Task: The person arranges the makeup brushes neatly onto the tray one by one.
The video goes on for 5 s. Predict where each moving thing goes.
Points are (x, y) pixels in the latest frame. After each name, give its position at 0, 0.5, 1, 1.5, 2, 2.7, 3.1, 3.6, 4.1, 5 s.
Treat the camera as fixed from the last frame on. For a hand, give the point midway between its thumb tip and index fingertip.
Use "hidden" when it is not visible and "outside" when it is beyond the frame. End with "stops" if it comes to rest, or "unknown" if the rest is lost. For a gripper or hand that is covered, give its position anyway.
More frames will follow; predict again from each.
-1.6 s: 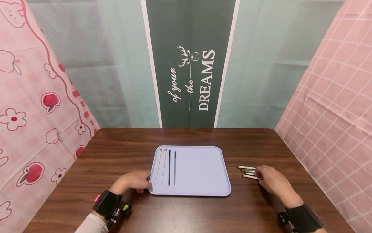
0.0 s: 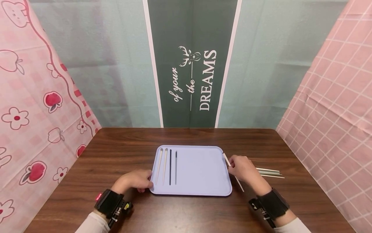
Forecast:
white makeup brush, thicker handle: (233, 172) (222, 169) (213, 168) (207, 168) (201, 168) (194, 168) (190, 168) (186, 167) (184, 168) (183, 167)
right hand: (235, 168) (226, 167) (217, 164) (211, 164) (205, 164) (197, 164) (193, 164) (189, 164) (187, 164) (185, 163)

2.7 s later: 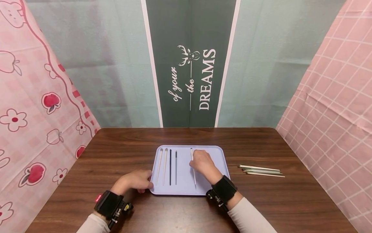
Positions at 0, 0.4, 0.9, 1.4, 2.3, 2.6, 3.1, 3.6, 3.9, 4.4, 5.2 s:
white makeup brush, thicker handle: (194, 168) (190, 168) (186, 167) (184, 168) stops
right hand: (197, 164) (193, 164) (189, 164) (187, 164) (185, 163) (186, 163) (187, 158) (196, 161) (205, 163) (218, 165) (232, 167)

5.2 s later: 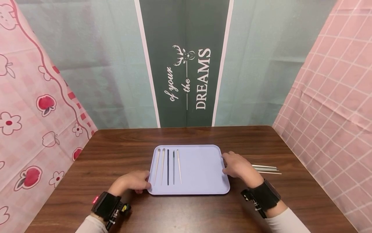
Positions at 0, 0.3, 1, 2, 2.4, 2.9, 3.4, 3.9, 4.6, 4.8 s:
slim white makeup brush: (263, 172) (263, 172) (263, 172) (263, 172) (261, 172) (261, 173) (260, 176) (256, 174) (235, 164) (230, 166)
right hand: (229, 166) (233, 167) (247, 168) unknown

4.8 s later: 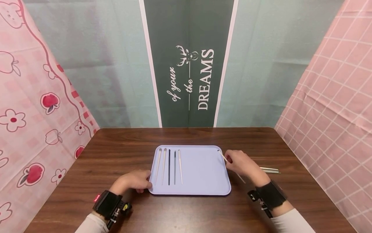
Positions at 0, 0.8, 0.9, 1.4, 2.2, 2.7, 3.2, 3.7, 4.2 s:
slim white makeup brush: (231, 167) (207, 167) (205, 167) (196, 166) (189, 167) (187, 167) stops
right hand: (232, 164) (212, 163) (210, 163) (201, 164) (194, 164) (192, 164) (191, 165) (191, 163) (194, 162)

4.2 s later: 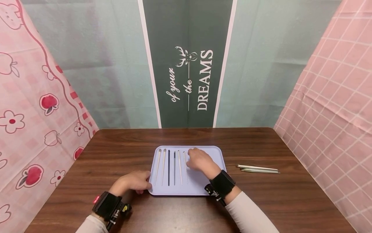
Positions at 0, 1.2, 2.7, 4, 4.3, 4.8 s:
right hand: (193, 162) (216, 163) (249, 169) (261, 176) stops

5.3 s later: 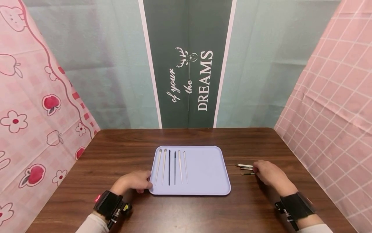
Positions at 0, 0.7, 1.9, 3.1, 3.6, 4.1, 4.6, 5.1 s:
gray-green makeup brush: (259, 173) (256, 172) (230, 167) (208, 167) (201, 167) (196, 167) (194, 168) (192, 168)
right hand: (262, 176) (259, 173) (232, 163) (212, 162) (205, 162) (201, 164) stops

